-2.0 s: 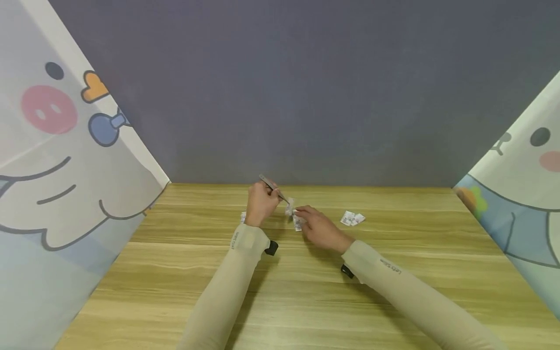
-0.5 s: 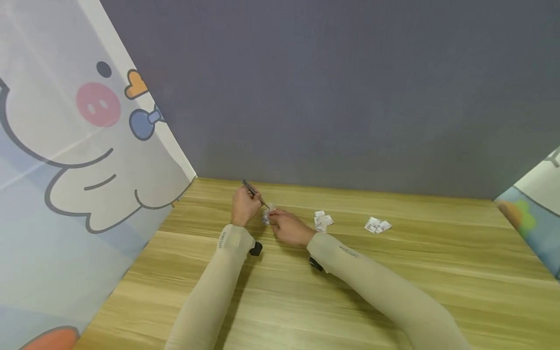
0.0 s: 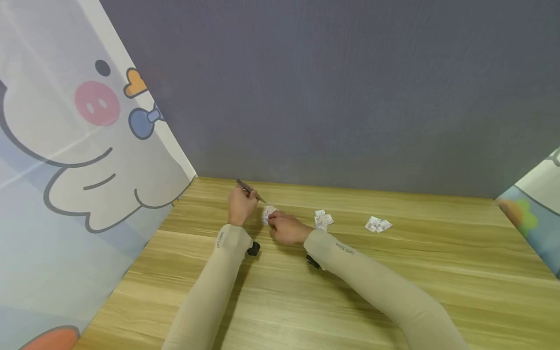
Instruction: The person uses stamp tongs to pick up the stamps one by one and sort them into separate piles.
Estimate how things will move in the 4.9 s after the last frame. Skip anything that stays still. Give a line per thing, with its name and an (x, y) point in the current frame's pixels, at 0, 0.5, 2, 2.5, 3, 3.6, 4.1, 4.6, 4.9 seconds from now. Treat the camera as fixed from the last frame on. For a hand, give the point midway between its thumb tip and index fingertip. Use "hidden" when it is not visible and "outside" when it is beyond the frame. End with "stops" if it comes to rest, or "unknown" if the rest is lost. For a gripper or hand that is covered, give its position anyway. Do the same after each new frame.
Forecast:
metal stamp tongs: (251, 192) (265, 188) (310, 204) (313, 204) (318, 199) (342, 199) (362, 204) (362, 209) (354, 204)
small white paper stamp: hidden hidden (326, 222) (326, 222) (328, 219) (353, 219) (371, 227) stops
left hand: (252, 193) (267, 189) (313, 208) (317, 210) (322, 200) (346, 201) (367, 206) (366, 212) (358, 206)
right hand: (266, 229) (285, 218) (324, 242) (325, 241) (338, 231) (364, 231) (378, 235) (373, 244) (372, 241)

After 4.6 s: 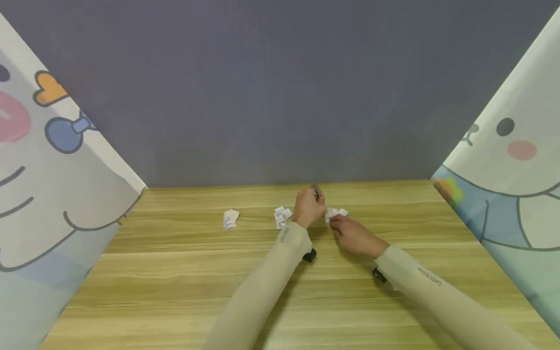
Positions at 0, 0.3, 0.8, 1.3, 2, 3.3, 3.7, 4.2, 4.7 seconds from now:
metal stamp tongs: (319, 197) (311, 194) (286, 189) (267, 196) (266, 198) (273, 199) (269, 196) (253, 192) (234, 194)
small white paper stamp: hidden hidden hidden (279, 213) (279, 213) (279, 213) (280, 210) (266, 207) (249, 209)
left hand: (324, 200) (315, 195) (289, 191) (272, 197) (269, 201) (274, 199) (270, 196) (256, 193) (238, 194)
right hand: (332, 230) (332, 227) (324, 223) (287, 232) (276, 232) (277, 234) (277, 235) (278, 230) (257, 227)

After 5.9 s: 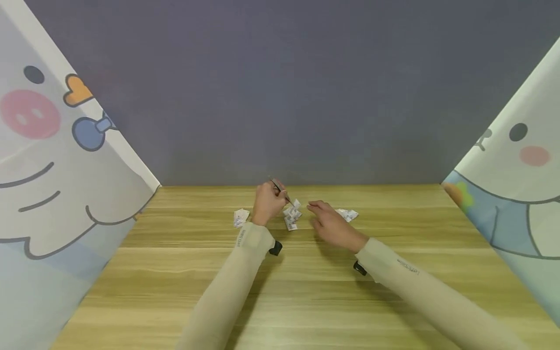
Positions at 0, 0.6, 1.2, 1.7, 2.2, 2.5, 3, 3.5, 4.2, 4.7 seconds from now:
metal stamp tongs: (283, 193) (329, 197) (345, 201) (339, 199) (321, 196) (321, 198) (323, 197) (325, 196) (326, 198) (311, 192)
small white paper stamp: (295, 207) (343, 212) (353, 215) (350, 215) (340, 212) (340, 212) (340, 212) (340, 212) (340, 212) (325, 207)
left hand: (285, 193) (335, 198) (349, 204) (343, 201) (325, 197) (325, 199) (327, 197) (329, 196) (330, 198) (314, 192)
right hand: (309, 215) (350, 214) (356, 227) (353, 231) (344, 225) stops

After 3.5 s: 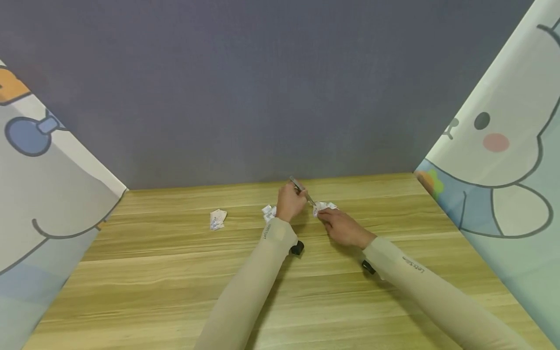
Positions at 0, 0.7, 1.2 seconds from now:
metal stamp tongs: (303, 192) (304, 194) (288, 189)
small white paper stamp: (319, 207) (318, 207) (303, 204)
left hand: (307, 192) (308, 194) (292, 189)

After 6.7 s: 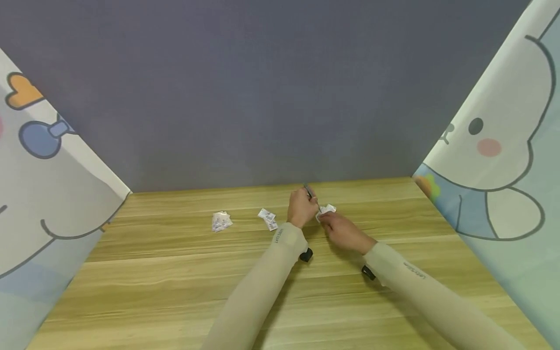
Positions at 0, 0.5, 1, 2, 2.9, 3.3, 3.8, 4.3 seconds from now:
metal stamp tongs: (312, 197) (306, 196) (282, 189) (248, 197) (262, 194) (284, 189) (305, 197) (303, 196)
small white paper stamp: (265, 215) (265, 215) (265, 215) (265, 215) (272, 212) (298, 211) (312, 213) (315, 213)
left hand: (315, 200) (309, 197) (284, 190) (250, 199) (264, 193) (288, 191) (308, 199) (306, 199)
right hand: (322, 224) (321, 228) (316, 225) (269, 229) (279, 222) (302, 212) (317, 223) (317, 229)

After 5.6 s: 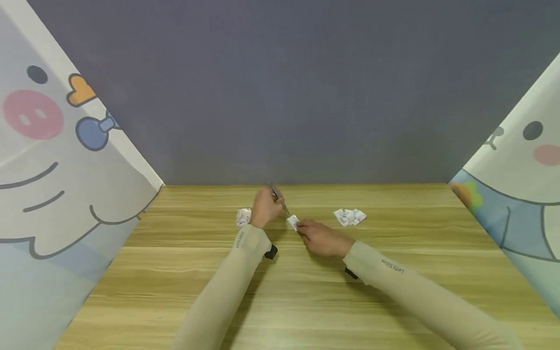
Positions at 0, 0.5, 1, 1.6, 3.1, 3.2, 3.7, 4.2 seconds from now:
metal stamp tongs: (279, 200) (284, 201) (281, 200) (291, 193) (329, 200) (328, 199) (311, 195) (289, 196)
small white paper stamp: (293, 222) (293, 221) (293, 220) (303, 216) (339, 216) stops
left hand: (282, 201) (285, 203) (284, 201) (294, 195) (333, 201) (332, 200) (315, 195) (295, 198)
right hand: (299, 234) (298, 236) (299, 236) (309, 228) (342, 230) stops

